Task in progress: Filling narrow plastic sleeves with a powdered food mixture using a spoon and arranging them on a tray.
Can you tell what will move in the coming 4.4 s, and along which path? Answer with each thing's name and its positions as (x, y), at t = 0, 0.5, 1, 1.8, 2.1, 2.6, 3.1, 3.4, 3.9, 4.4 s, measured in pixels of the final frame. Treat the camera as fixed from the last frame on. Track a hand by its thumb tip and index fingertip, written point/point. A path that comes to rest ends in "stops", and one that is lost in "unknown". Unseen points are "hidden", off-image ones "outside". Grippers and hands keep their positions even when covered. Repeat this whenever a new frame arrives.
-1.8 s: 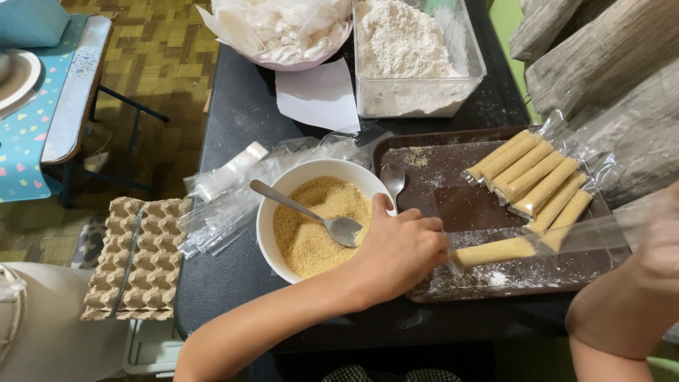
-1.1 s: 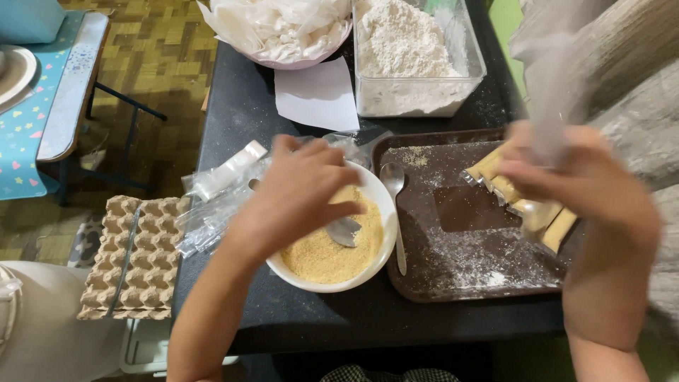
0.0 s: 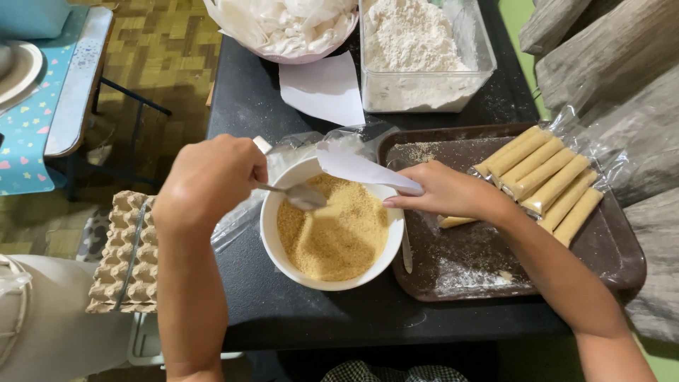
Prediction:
large metal spoon: (284, 192) (304, 211) (301, 215) (307, 198) (311, 200) (312, 198) (309, 199) (305, 194) (311, 211) (313, 211)
clear plastic sleeve of yellow powder: (450, 222) (447, 223) (447, 222) (450, 223) (449, 224) (450, 225) (450, 227) (450, 227) (448, 221) (434, 218)
rolled white paper funnel: (364, 170) (359, 178) (353, 167) (348, 194) (350, 196) (351, 197) (347, 196) (350, 192) (359, 155) (372, 140)
left hand: (254, 186)/(260, 194) (279, 194)/(290, 198) (283, 203)/(273, 204) (281, 186)/(282, 187) (286, 186)/(286, 191) (290, 186)/(288, 188) (283, 186)/(282, 186) (277, 185)/(274, 179) (281, 205)/(278, 198) (285, 205)/(281, 199)
right hand: (388, 202)/(394, 198) (389, 211)/(384, 202) (389, 191)/(382, 206) (393, 211)/(399, 222) (394, 218)/(406, 226) (395, 222)/(400, 226) (397, 222)/(398, 228) (397, 219)/(394, 226) (404, 195)/(379, 196) (410, 190)/(377, 184)

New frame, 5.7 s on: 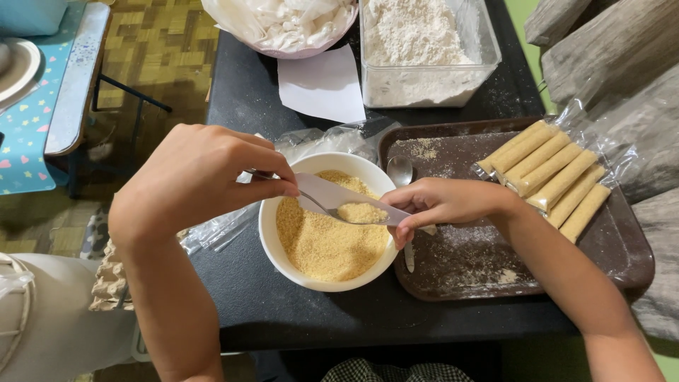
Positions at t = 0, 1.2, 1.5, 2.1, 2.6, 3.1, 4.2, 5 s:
clear plastic sleeve of yellow powder: (431, 228) (438, 215) (440, 214) (471, 194) (482, 178) (485, 181) (449, 201) (478, 190)
rolled white paper funnel: (348, 202) (369, 154) (380, 139) (483, 64) (543, 55) (601, 54) (365, 163) (349, 194)
left hand: (294, 189)/(288, 188) (278, 192)/(274, 184) (281, 195)/(280, 191) (288, 197)/(286, 193) (290, 195)/(284, 191) (291, 192)/(284, 190) (303, 199)/(311, 194) (278, 199)/(287, 197)
right hand: (400, 230)/(382, 231) (412, 202)/(384, 194) (419, 195)/(397, 192) (487, 158)/(448, 128) (519, 137)/(490, 121) (553, 101)/(522, 89) (413, 153)/(396, 182) (394, 179)/(392, 216)

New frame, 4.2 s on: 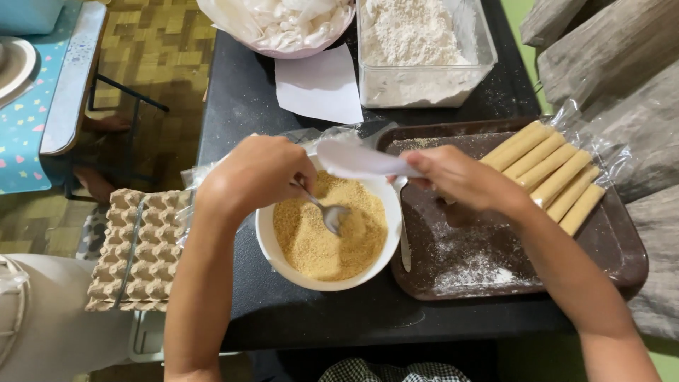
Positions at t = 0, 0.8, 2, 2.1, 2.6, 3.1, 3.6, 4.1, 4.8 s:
large metal spoon: (316, 203) (303, 204) (325, 203) (324, 201) (307, 198) (288, 200) (290, 215) (294, 212) (295, 210)
clear plastic sleeve of yellow powder: (448, 199) (476, 189) (467, 194) (469, 193) (469, 192) (470, 192) (442, 198) (445, 191) (466, 197)
rolled white paper funnel: (364, 161) (348, 193) (337, 208) (337, 207) (339, 191) (342, 185) (440, 92) (485, 77) (587, 115)
left hand: (302, 198)/(310, 193) (277, 197)/(286, 195) (306, 188)/(288, 208) (302, 187)/(281, 205) (265, 185)/(272, 192) (256, 201)/(262, 194) (264, 213)/(271, 210) (272, 210)/(272, 210) (272, 208)/(274, 207)
right hand: (411, 151)/(394, 181) (393, 178)/(390, 215) (383, 196)/(397, 224) (384, 196)/(396, 224) (384, 190)/(381, 217) (391, 185)/(384, 215) (475, 112)/(442, 170) (497, 104)/(464, 164) (590, 97)/(562, 154)

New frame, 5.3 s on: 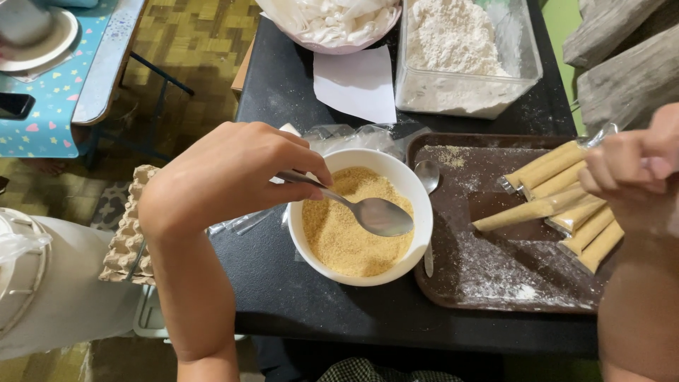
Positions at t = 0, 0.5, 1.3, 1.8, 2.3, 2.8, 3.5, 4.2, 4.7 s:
large metal spoon: (342, 201) (345, 201) (349, 197) (352, 201) (349, 198) (348, 197) (352, 196) stops
clear plastic sleeve of yellow powder: (530, 210) (531, 191) (593, 182) (621, 251) (599, 221) (609, 219) (602, 231) (610, 223) (600, 233)
rolled white paper funnel: (672, 116) outside outside outside outside outside (646, 255) outside (618, 231)
left hand: (327, 198)/(320, 197) (327, 199)/(328, 194) (327, 198)/(330, 186) (331, 200)/(334, 192) (328, 199)/(333, 190) (323, 198)/(333, 185) (327, 195)/(338, 178) stops
right hand: (643, 160)/(658, 182) outside/(634, 139) outside outside outside/(666, 140) (671, 172)/(652, 186) (611, 236)/(599, 235) outside (626, 251)/(607, 218)

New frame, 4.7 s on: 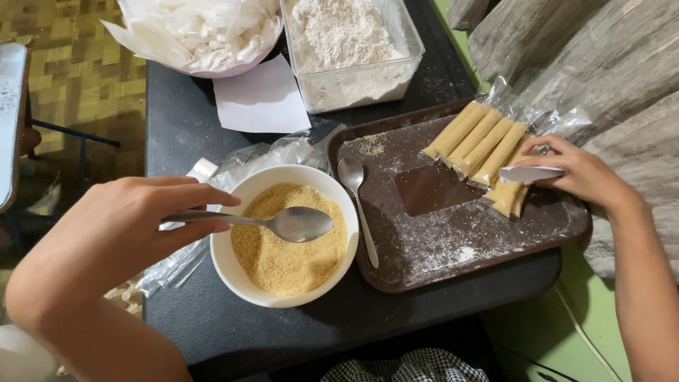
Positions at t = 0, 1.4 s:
clear plastic sleeve of yellow powder: (512, 180) (494, 166)
rolled white paper funnel: (529, 173) (307, 219)
left hand: (221, 228)/(235, 208) (250, 220)/(258, 214)
right hand: (541, 188)/(517, 164) (340, 221)/(325, 212)

